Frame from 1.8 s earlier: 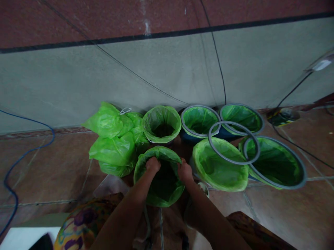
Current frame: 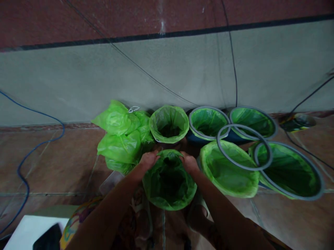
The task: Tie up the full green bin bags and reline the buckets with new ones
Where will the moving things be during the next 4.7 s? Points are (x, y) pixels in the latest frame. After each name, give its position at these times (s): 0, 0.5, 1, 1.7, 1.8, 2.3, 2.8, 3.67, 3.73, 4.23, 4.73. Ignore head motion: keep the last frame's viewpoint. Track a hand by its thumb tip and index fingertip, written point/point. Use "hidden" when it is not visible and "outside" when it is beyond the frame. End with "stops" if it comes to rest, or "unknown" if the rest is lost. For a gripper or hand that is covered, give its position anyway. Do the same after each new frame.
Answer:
left hand: (159, 158)/(158, 156) (166, 156)/(164, 146) (166, 155)/(166, 153) (157, 149)/(157, 147) (159, 148)/(161, 146) (158, 157)/(160, 154) (154, 159)/(154, 151) (159, 152)/(160, 152) (160, 154)/(160, 153) (157, 159)/(156, 154) (144, 159)/(140, 153)
right hand: (180, 157)/(179, 156) (178, 153)/(179, 147) unknown

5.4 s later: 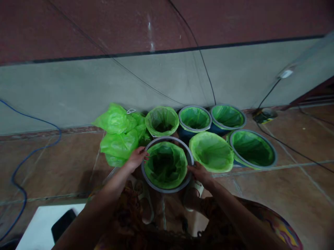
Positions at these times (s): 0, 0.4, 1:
left hand: (149, 150)/(149, 150) (146, 154)/(147, 154) (146, 159)/(146, 160)
right hand: (188, 166)/(188, 164) (187, 158)/(188, 157) (185, 159)/(186, 158)

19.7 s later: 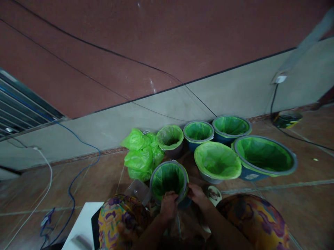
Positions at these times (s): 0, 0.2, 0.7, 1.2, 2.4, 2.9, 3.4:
left hand: (176, 204)/(179, 198) (175, 208)/(178, 202) (188, 200)/(184, 193) unknown

